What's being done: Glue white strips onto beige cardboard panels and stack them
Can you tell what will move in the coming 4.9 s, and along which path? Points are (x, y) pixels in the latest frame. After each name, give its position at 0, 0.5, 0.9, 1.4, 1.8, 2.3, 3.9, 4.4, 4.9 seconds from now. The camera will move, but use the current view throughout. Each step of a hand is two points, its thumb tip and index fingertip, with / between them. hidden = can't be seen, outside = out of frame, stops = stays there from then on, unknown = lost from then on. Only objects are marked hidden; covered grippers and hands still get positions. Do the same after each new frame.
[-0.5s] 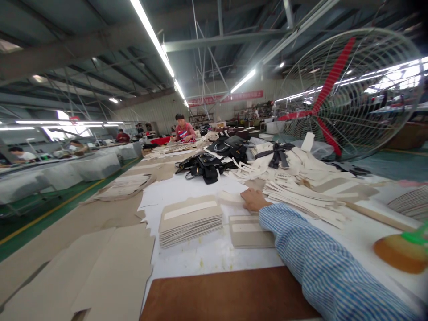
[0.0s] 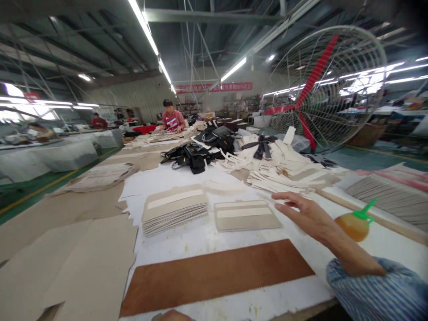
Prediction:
beige cardboard panel: (175, 199) (175, 199) (175, 199) (173, 201) (166, 202) (226, 263) hidden hidden (243, 296)
glue bottle with green nozzle: (354, 225) (354, 225) (354, 225) (354, 225) (354, 225) (354, 225) (343, 216) (336, 222) (313, 253)

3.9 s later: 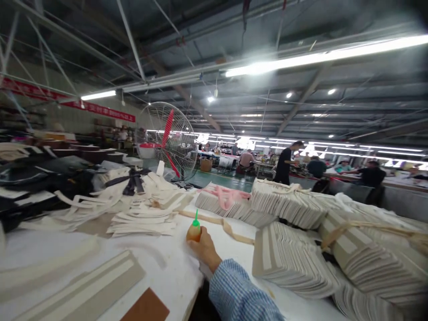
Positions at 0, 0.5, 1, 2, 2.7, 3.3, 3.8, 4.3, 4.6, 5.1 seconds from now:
glue bottle with green nozzle: (195, 234) (181, 248) (165, 299) outside outside outside outside outside outside outside
right hand: (189, 235)/(191, 229) (184, 251)/(181, 244) (165, 288)/(160, 286) outside unknown

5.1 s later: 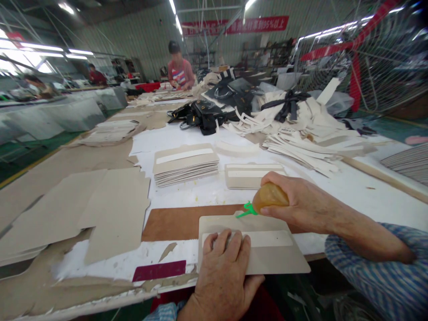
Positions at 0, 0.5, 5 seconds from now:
glue bottle with green nozzle: (268, 199) (289, 200) (356, 185)
right hand: (262, 208)/(264, 195) (278, 208)/(282, 197) unknown

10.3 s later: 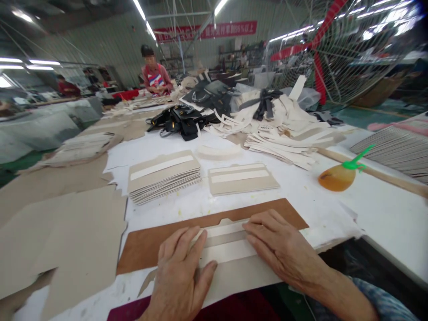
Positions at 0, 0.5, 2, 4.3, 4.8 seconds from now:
beige cardboard panel: (231, 255) (231, 255) (250, 223) hidden (242, 180)
beige cardboard panel: (163, 167) (163, 167) (163, 167) (193, 192) (233, 251)
white strip: (224, 229) (221, 231) (240, 195) hidden (238, 171)
left hand: (207, 258)/(207, 235) (218, 267)/(211, 238) (199, 235)/(194, 218) (140, 235)/(142, 220) (184, 290)/(192, 276)
right hand: (250, 236)/(242, 234) (234, 240)/(229, 235) (285, 206)/(284, 193) (243, 200)/(244, 193) (279, 263)/(283, 268)

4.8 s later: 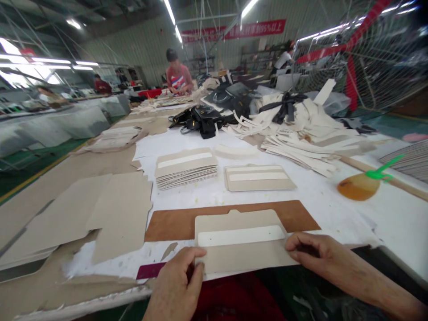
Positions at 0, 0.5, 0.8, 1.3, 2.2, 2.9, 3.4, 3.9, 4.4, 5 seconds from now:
beige cardboard panel: (242, 240) (242, 238) (234, 236) (245, 240) (250, 243) (251, 241) (252, 241) (250, 242) (248, 241) (244, 239)
glue bottle with green nozzle: (360, 185) (360, 185) (361, 183) (297, 204) (230, 210) (217, 210) (216, 206) (220, 204) (238, 201) (263, 198)
left hand: (198, 262)/(205, 254) (252, 267)/(247, 240) (251, 262)/(245, 237) (268, 271)/(249, 238) (271, 274)/(252, 243) (270, 273)/(253, 243) (270, 272)/(251, 239) (269, 272)/(251, 240) (267, 271)/(251, 240) (265, 269)/(250, 239)
right hand: (286, 254)/(290, 260) (366, 187)/(399, 174) (339, 185)/(361, 180) (295, 213)/(292, 195) (229, 218)/(231, 204) (223, 216)/(217, 209) (222, 211)/(216, 207) (224, 209)/(219, 203) (242, 206)/(236, 200) (262, 205)/(258, 197)

